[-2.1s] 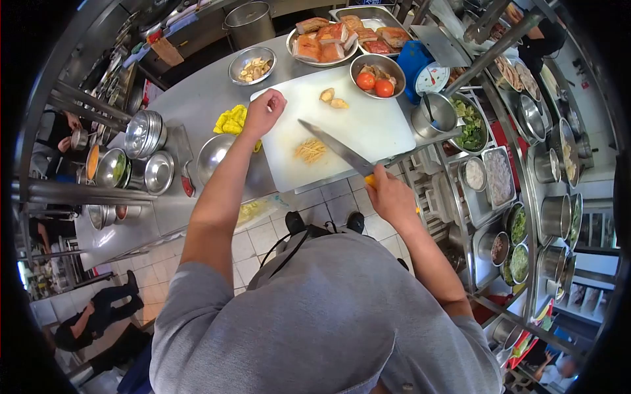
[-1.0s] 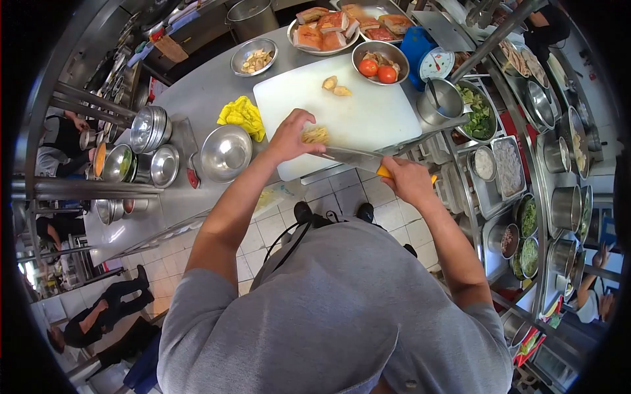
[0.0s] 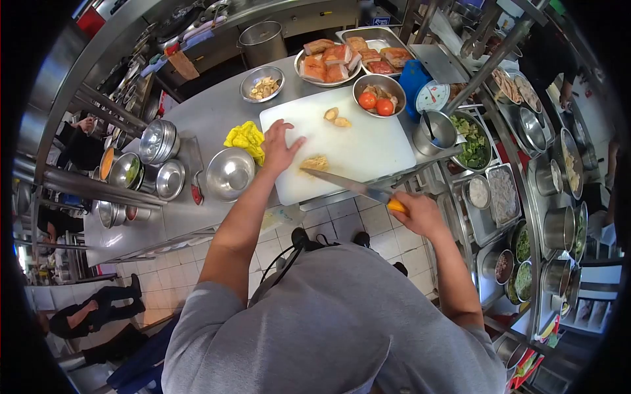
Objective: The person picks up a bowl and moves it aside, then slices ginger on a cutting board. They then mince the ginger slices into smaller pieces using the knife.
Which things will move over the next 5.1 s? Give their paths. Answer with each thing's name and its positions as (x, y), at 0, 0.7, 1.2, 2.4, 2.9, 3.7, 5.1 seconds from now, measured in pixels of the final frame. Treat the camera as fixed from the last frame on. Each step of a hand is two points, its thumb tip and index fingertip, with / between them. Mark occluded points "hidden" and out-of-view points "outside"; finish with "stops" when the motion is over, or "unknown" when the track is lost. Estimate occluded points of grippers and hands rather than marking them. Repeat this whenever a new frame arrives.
long knife with yellow handle: (361, 188) (379, 176) (387, 187) (371, 192) (358, 185) (360, 185) (339, 179)
left hand: (304, 142)/(292, 127) (329, 181)/(316, 143) (328, 172)/(319, 153) (315, 163)/(309, 156) (326, 178)/(321, 144) (319, 158)/(316, 151) (315, 159)/(314, 152)
right hand: (393, 208)/(395, 197) (387, 205)/(391, 196) (396, 216)/(399, 207) (379, 223)/(385, 212) (366, 210)/(372, 199) (370, 210)/(376, 204) (347, 200)/(355, 194)

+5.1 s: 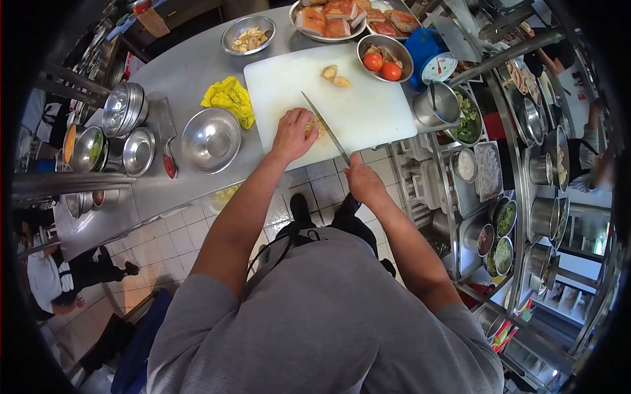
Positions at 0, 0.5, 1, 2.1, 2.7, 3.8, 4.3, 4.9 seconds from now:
long knife with yellow handle: (337, 145) (340, 152) (340, 145) (326, 132) (320, 131) (326, 147) (313, 127) (316, 124)
left hand: (312, 121)/(311, 113) (312, 121)/(313, 118) (313, 122)/(312, 120) (310, 124)/(309, 120) (309, 120)/(307, 117) (305, 125)/(305, 121) (306, 124)/(304, 122) (313, 144)/(306, 121)
right hand: (346, 168)/(354, 162) (349, 175)/(358, 168) (342, 166)/(353, 157) (331, 152)/(342, 146) (327, 152)/(337, 145) (332, 168)/(344, 159) (322, 154)/(331, 146) (326, 149)/(333, 142)

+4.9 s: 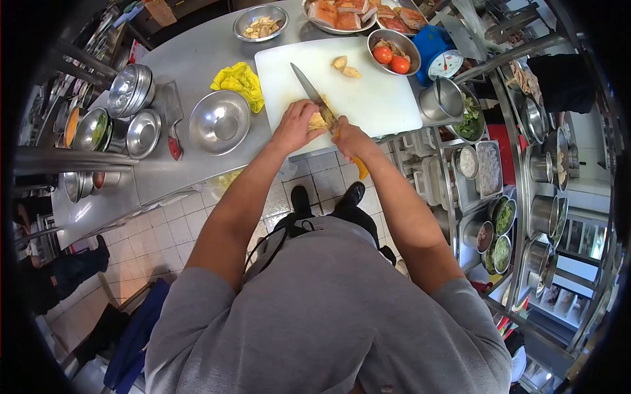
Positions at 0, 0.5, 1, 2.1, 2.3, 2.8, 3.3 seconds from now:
long knife with yellow handle: (325, 111) (325, 115) (333, 122) (333, 137) (319, 113) (330, 137) (335, 140)
left hand: (322, 130)/(316, 107) (324, 130)/(316, 106) (312, 113)/(309, 105) (309, 112)/(309, 110) stops
right hand: (334, 136)/(341, 129) (334, 139)/(339, 130) (341, 143)/(349, 136) (344, 163)/(353, 155) (326, 135)/(334, 127) (339, 161)/(347, 152) (348, 167)/(358, 158)

